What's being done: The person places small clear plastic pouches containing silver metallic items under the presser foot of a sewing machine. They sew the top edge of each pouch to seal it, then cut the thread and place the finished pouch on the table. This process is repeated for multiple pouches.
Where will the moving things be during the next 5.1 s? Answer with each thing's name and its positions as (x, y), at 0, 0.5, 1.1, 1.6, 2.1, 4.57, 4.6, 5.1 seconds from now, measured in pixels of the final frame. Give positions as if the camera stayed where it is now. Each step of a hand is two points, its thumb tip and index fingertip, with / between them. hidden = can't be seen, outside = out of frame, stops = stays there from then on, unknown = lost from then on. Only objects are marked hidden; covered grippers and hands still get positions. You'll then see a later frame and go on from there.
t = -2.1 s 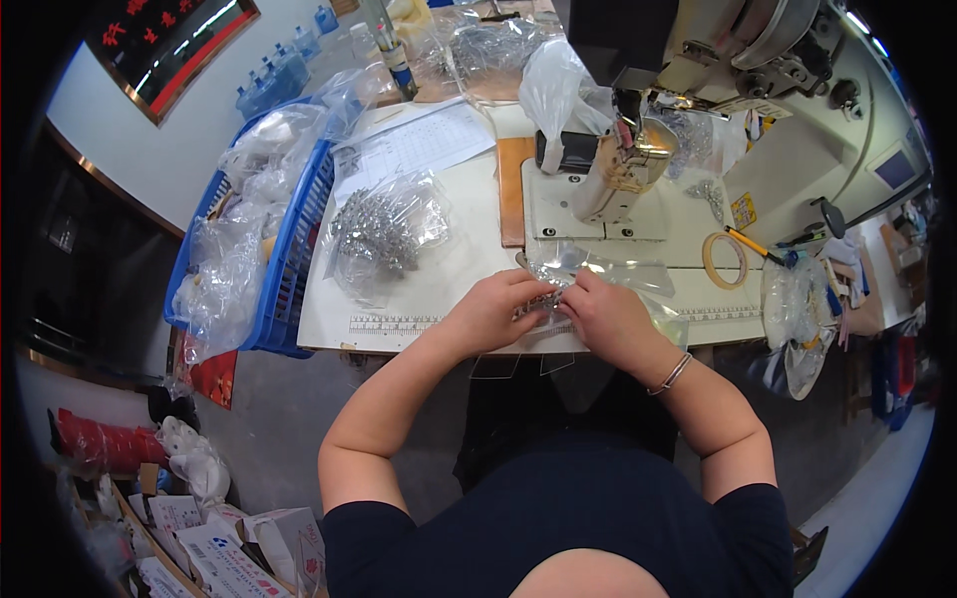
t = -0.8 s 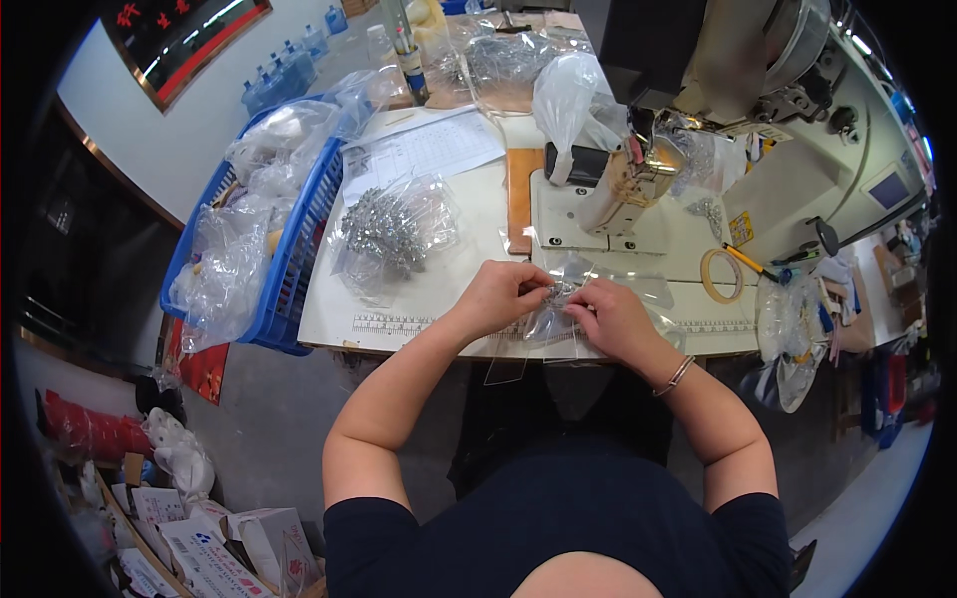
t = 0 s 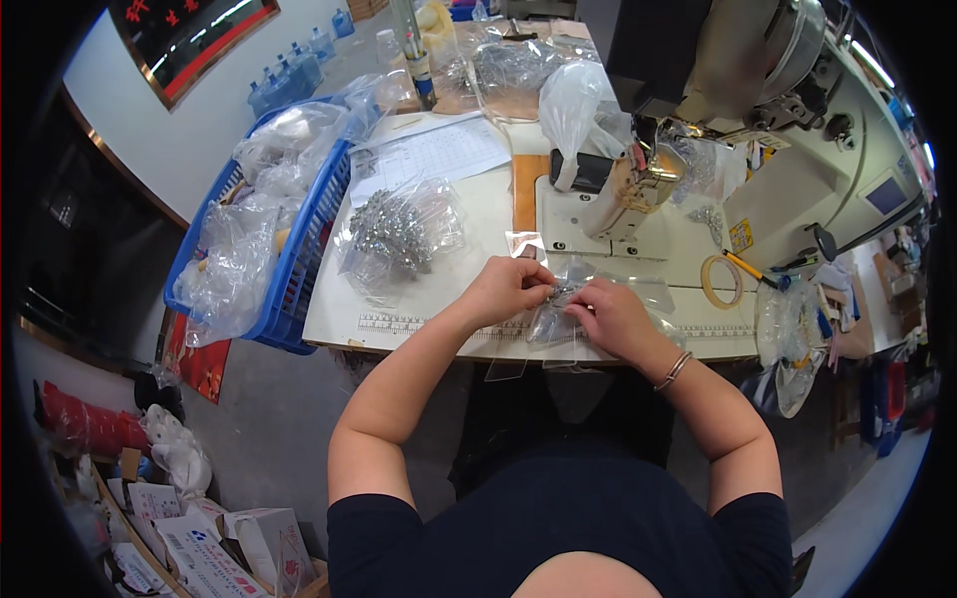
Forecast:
clear plastic piece with silver ornament: (561, 296) (559, 295) (543, 294) (520, 269) (533, 269) (544, 283) (542, 283) (551, 284)
small metal thread snips: hidden hidden (562, 289) (558, 284) (563, 300) (575, 298) (576, 300) (573, 310)
left hand: (546, 292)/(549, 287) (545, 290)/(549, 284) (533, 329)/(542, 264) (503, 285)/(505, 275) (523, 299)/(520, 289) (523, 300)/(522, 291) (523, 299)/(521, 290) (533, 308)/(530, 297)
right hand: (571, 312)/(577, 308) (564, 314)/(572, 309) (546, 293)/(545, 259) (538, 286)/(544, 266) (545, 296)/(545, 286) (553, 306)/(555, 305) (554, 305)/(555, 306) (559, 309)/(571, 303)

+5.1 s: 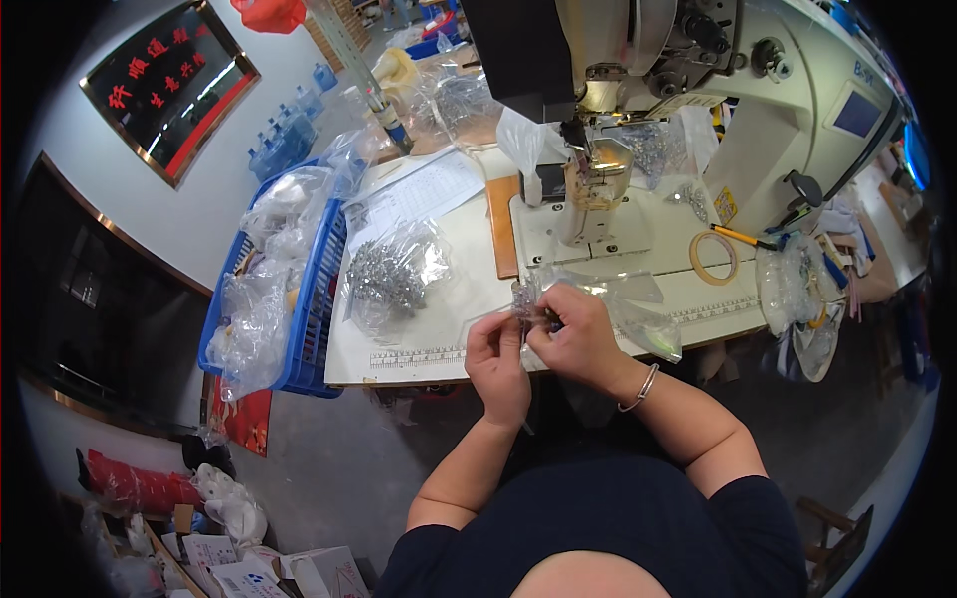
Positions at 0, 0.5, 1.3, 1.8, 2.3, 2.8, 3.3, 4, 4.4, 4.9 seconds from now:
clear plastic piece with silver ornament: (525, 299) (520, 302) (517, 300) (533, 298) (544, 303) (541, 311) (552, 316) (526, 315) (547, 352) (559, 303)
small metal thread snips: (550, 320) (559, 308) (574, 309) (581, 313) (592, 309) (586, 326) (599, 316) (586, 331) (605, 313) (628, 290)
left hand: (513, 324)/(509, 314) (502, 320)/(499, 311) (514, 325)/(506, 309) (540, 333)/(533, 310) (530, 325)/(534, 313) (529, 326)/(527, 318) (506, 321)/(502, 314) (516, 323)/(529, 312) (528, 365)/(548, 322) (558, 379)/(560, 341)
right hand: (537, 321)/(546, 313) (538, 321)/(541, 314) (536, 327)/(536, 309) (577, 326)/(549, 298) (559, 322)/(552, 316) (557, 329)/(553, 321) (563, 324)/(563, 314) (554, 345)/(553, 328) (585, 301)/(617, 234) (593, 304)/(594, 283)

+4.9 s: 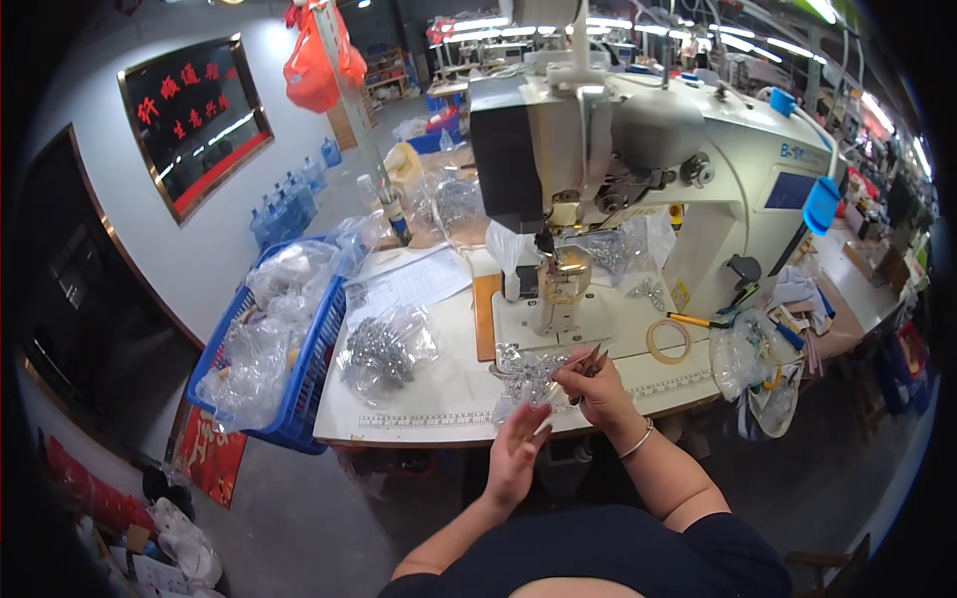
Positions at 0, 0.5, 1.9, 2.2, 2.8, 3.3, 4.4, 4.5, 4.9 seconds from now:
clear plastic piece with silver ornament: (531, 377) (544, 376) (531, 398) (525, 391) (522, 394) (528, 398) (527, 410) stops
small metal thread snips: (589, 366) (577, 373) (620, 345) (612, 353) hidden hidden (580, 381) (583, 382) (583, 389)
left hand: (528, 437)/(531, 408) (548, 391)/(541, 359) (525, 402)/(522, 379) (521, 400)/(511, 376) (517, 404)/(494, 380) (530, 410)/(513, 383) (529, 401)/(545, 393) (530, 402)/(556, 389) (530, 408)/(557, 393)
right hand: (559, 377)/(561, 361) (562, 376)/(562, 354) (599, 344)/(594, 344) (586, 367)/(586, 344) (558, 405)/(562, 376) (532, 395)/(539, 380) (553, 399)/(557, 382) (555, 401)/(553, 375) (560, 407)/(566, 381)

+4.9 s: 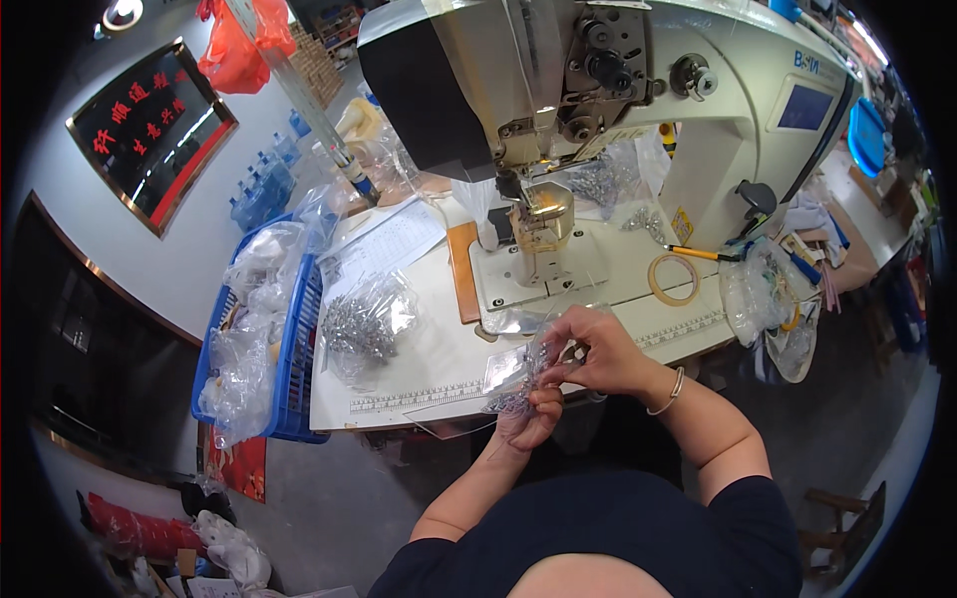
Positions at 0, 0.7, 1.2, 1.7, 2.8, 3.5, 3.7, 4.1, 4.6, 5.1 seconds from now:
clear plastic piece with silver ornament: (522, 380) (545, 276) (538, 230) (534, 225) (534, 216) (522, 340) (531, 352) (526, 370) (521, 353) (527, 357)
small metal thread snips: (574, 353) (590, 233) (585, 201) hidden hidden (641, 292) (573, 351) (561, 357) (631, 340) (598, 334)
left hand: (519, 376)/(548, 354) (524, 267)/(529, 247) (514, 216)/(516, 210) (501, 211)/(505, 203) (498, 209)/(502, 202) (501, 346)/(501, 324) (505, 356)/(500, 334) (511, 371)/(505, 351) (518, 400)/(537, 383) (519, 368)/(526, 356)
right hand: (550, 376)/(552, 346) (561, 263)/(578, 243) (553, 209)/(562, 212) (538, 195)/(546, 193) (545, 189)/(546, 178) (622, 291)/(629, 268) (569, 364)/(561, 329) (548, 362)/(554, 344) (620, 341)/(624, 322) (584, 338)/(587, 322)

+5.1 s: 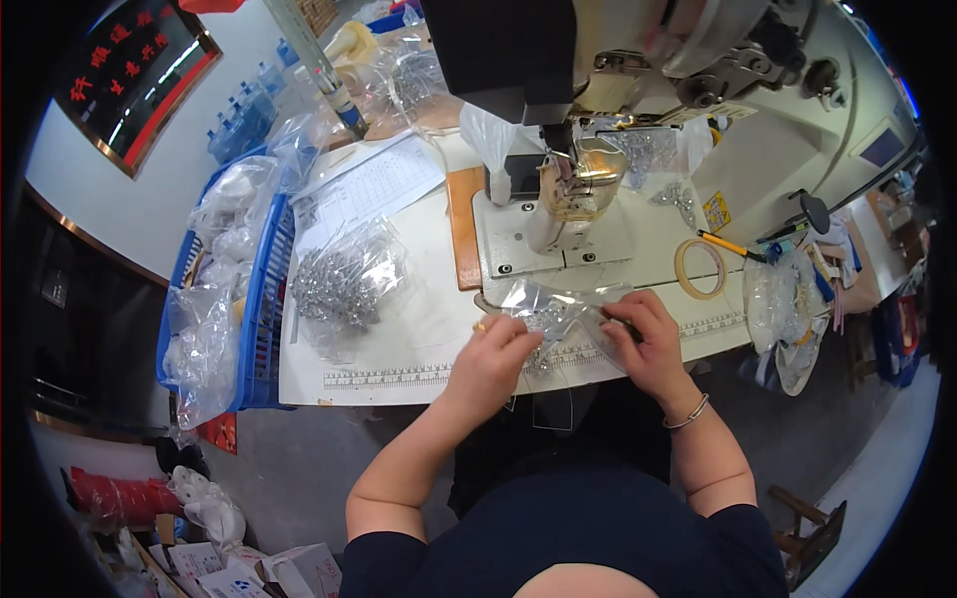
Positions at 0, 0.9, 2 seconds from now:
clear plastic piece with silver ornament: (537, 339) (540, 341) (547, 387)
small metal thread snips: (624, 326) (551, 331) (610, 364)
left hand: (526, 350)/(537, 338) (522, 367)/(536, 347) (494, 378)/(550, 348)
right hand: (607, 327)/(613, 310) (564, 340)/(561, 326) (609, 406)/(566, 373)

